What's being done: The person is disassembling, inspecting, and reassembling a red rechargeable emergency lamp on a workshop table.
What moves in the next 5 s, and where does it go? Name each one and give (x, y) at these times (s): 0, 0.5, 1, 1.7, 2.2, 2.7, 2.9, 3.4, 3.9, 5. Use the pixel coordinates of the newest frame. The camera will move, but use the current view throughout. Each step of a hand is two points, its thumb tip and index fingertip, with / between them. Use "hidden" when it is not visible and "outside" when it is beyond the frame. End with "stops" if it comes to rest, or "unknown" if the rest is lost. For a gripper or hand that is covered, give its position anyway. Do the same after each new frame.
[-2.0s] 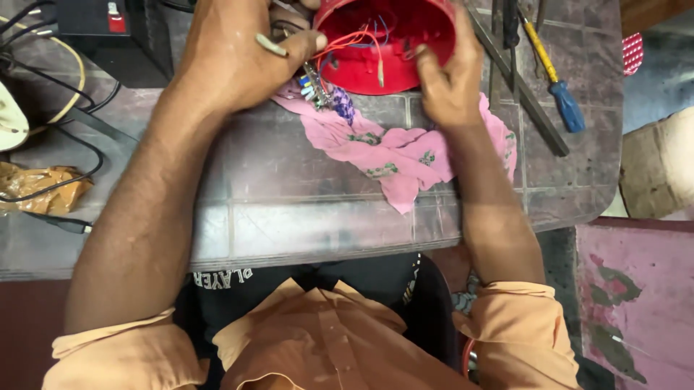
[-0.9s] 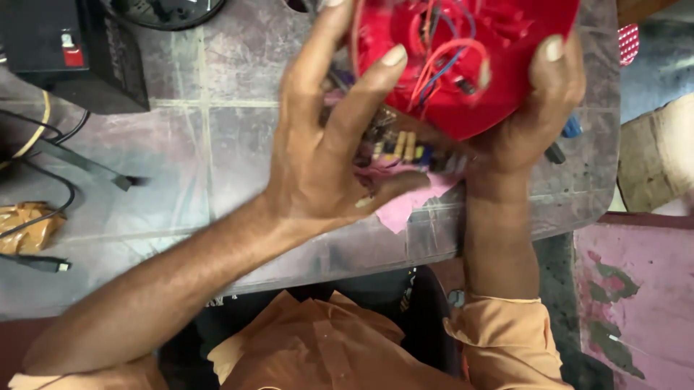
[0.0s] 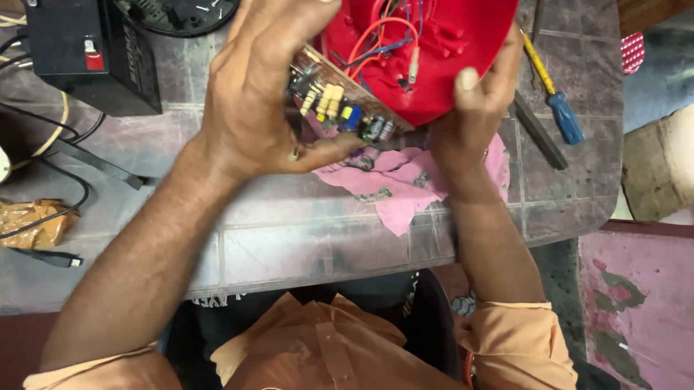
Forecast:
red rechargeable lamp: (418, 49) (416, 55) (414, 53) (416, 50) (364, 51) (366, 54) (369, 53) (365, 52) (361, 55) (328, 31)
green circuit board with wires: (345, 103) (342, 118) (349, 128) (363, 141) stops
pink patterned cloth: (403, 182) (403, 182) (403, 182) (403, 182) (403, 182) (403, 182) (403, 182) (402, 173) (402, 157) (402, 157)
left hand: (354, 135)/(325, 14) (349, 136)/(334, 32) (359, 138)/(344, 45) (340, 217)/(406, 68) (366, 136)/(366, 64) (376, 143)/(360, 89) (374, 133)/(351, 87) (365, 100)/(359, 59) (368, 94)/(357, 52) (383, 99)/(339, 40)
right hand: (461, 74)/(486, 13) (434, 87)/(485, 16) (450, 65)/(457, 22) (465, 46)/(482, 6) (428, 64)/(445, 18) (431, 60)/(448, 18) (432, 58)/(451, 16) (403, 55)/(425, 7) (398, 54)/(427, 1) (388, 74)/outside

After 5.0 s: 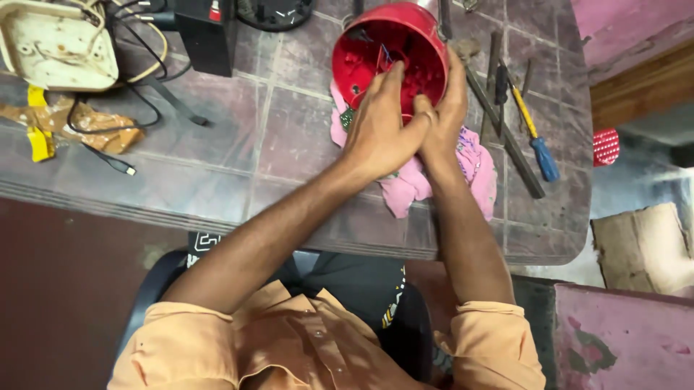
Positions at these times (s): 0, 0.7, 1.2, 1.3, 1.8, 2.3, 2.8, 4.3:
red rechargeable lamp: (390, 56) (412, 59) (445, 68) (437, 71) (403, 56) (405, 51) (415, 64) (398, 71)
green circuit board with wires: (348, 119) (348, 119) (404, 142) (405, 146) (379, 128) (381, 131) (387, 138) (363, 148)
left hand: (421, 109)/(399, 62) (412, 79)/outside (419, 79)/(439, 4) (408, 88)/(421, 4) (347, 41)/outside (346, 57)/outside (359, 72)/(368, 12) (357, 76)/(367, 16)
right hand: (424, 100)/(446, 47) (429, 100)/(455, 46) (460, 84)/(462, 62) (466, 80)/(462, 61) (478, 83)/(447, 76) (470, 79)/(472, 73) (451, 135)/(456, 126) (416, 102)/(407, 90)

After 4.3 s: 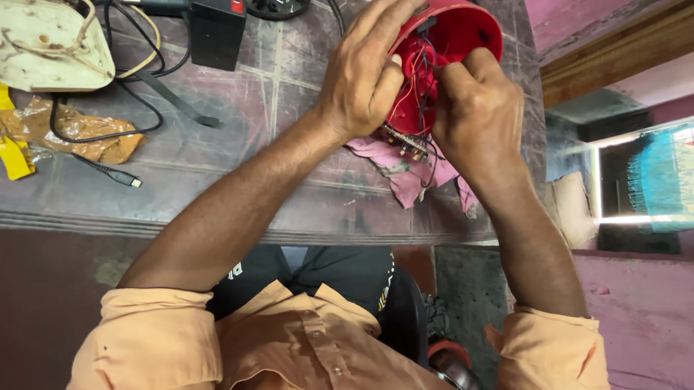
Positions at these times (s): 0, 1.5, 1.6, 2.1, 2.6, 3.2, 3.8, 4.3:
red rechargeable lamp: (439, 60) (444, 59) (443, 59) (444, 60) (443, 53) (450, 36) (455, 36) (447, 33)
green circuit board with wires: (406, 142) (408, 147) (407, 147) (407, 144) (406, 142) (410, 137) (416, 139) (438, 136)
green-handled screwdriver: hidden hidden hidden (606, 124) (579, 43) (464, 105) (462, 123) (528, 111)
left hand: (391, 61)/outside (390, 52)/outside (390, 53)/outside (387, 50)/outside (384, 42)/outside (380, 43)/outside (384, 47)/outside (382, 50)/outside
right hand: (446, 92)/(442, 79) (448, 98)/(450, 93) (446, 98)/(449, 96) (579, 137)/(614, 117) (571, 60)/(596, 33) (432, 93)/(441, 81) (438, 116)/(448, 118) (495, 116)/(496, 107)

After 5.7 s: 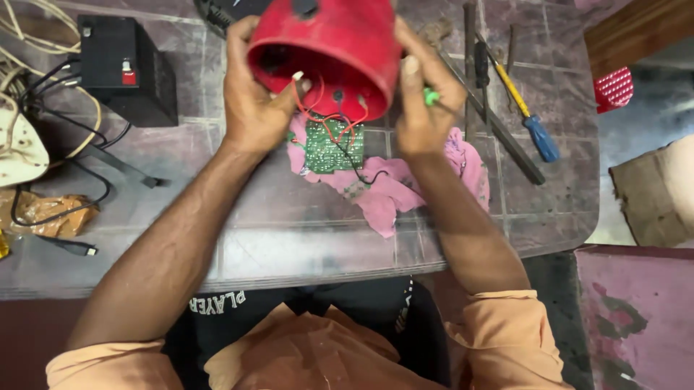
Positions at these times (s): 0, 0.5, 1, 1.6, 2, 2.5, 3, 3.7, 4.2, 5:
red rechargeable lamp: (325, 52) (295, 82) (292, 88) (386, 57) (399, 64) (379, 66) (352, 91) (351, 82) (379, 72) (387, 72)
green circuit board with wires: (334, 145) (346, 162) (351, 162) (327, 174) (327, 191) (315, 174) (306, 160) (309, 137) (311, 120) (298, 112)
green-handled screwdriver: (432, 97) (399, 173) (396, 184) (484, 112) (509, 128) (495, 99) (450, 95) (444, 94) (491, 76) (503, 76)
left hand: (309, 78)/(269, 26) (238, 54)/(241, 38) (242, 67)/(236, 36) (310, 78)/(283, 21) (321, 98)/(279, 21) (309, 67)/(290, 24) (300, 76)/(298, 51) (340, 126)/(339, 103) (314, 92)/(312, 82) (279, 87)/(277, 84)
right hand: (409, 60)/(402, 29) (379, 138)/(369, 106) (369, 148)/(366, 118) (411, 85)/(448, 55) (441, 98)/(470, 56) (464, 66)/(463, 23) (409, 80)/(426, 31) (389, 72)/(421, 41) (432, 44)/(456, 41) (440, 41)/(471, 33)

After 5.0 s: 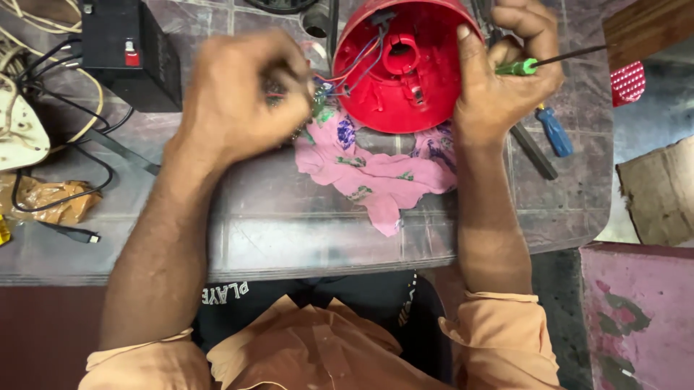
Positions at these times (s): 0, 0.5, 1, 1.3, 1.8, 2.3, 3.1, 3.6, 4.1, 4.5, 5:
red rechargeable lamp: (403, 60) (366, 68) (350, 48) (366, 40) (383, 51) (378, 50) (399, 46) (396, 26) (378, 2) (378, 6) outside
green circuit board with wires: (309, 103) (296, 128) (296, 128) (301, 117) (258, 98) (294, 119) (344, 148) (347, 145) (349, 148) (351, 152) (354, 153)
green-handled screwdriver: (529, 66) (473, 98) (451, 64) (479, 88) (505, 114) (543, 128) hidden hidden (492, 63) (483, 76) (458, 102)
left hand: (289, 76)/(287, 73) (306, 51)/(306, 31) (270, 28)/(268, 18) (292, 38)/(282, 17) (347, 115)/(341, 89) (321, 98)/(333, 81) (338, 102)/(324, 37) (334, 106)/(336, 102) (341, 107)/(346, 72) (347, 116)/(349, 64) (353, 117)/(349, 32)
right hand: (462, 27)/(497, 19) (405, 53)/(439, 42) (439, 30)/(422, 0) (461, 44)/outside (484, 77)/(468, 3) (547, 77)/(531, 14) (462, 67)/(458, 24) (422, 76)/(437, 52) (426, 77)/(414, 85) (427, 79)/(418, 78) (422, 98)/(408, 70)

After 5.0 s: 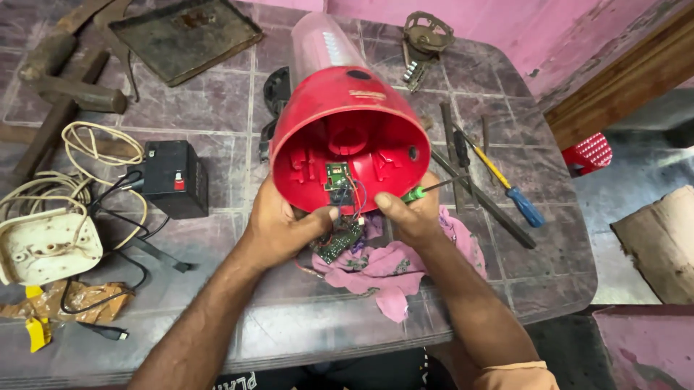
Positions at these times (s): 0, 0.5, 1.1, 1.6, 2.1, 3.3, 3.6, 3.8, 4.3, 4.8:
red rechargeable lamp: (349, 128) (370, 115) (366, 117) (352, 115) (377, 108) (283, 149) (276, 149) (274, 150) (302, 143) (344, 125)
green circuit board with wires: (339, 241) (340, 222) (352, 224) (340, 225) (346, 223) (340, 222) (346, 224) (349, 226) (358, 229) (348, 225)
green-handled screwdriver: (419, 192) (433, 191) (425, 200) (412, 193) hidden (355, 225) (347, 249) (351, 251) (386, 190) (436, 158)
left hand: (333, 213)/(325, 154) (361, 227)/(345, 170) (343, 190)/(303, 134) (313, 179)/(286, 132) (326, 181)/(288, 139) (292, 165)/(326, 167) (285, 165)/(321, 173) (287, 167)/(319, 175) (323, 177)/(333, 171) (339, 187)/(322, 160)
right hand: (388, 193)/(377, 172) (392, 187)/(394, 159) (382, 185)/(398, 158) (366, 188)/(377, 162) (376, 171)/(382, 145) (312, 213)/(339, 161) (310, 220)/(312, 206) (308, 230)/(314, 216) (384, 170)/(373, 134) (407, 145)/(380, 129)

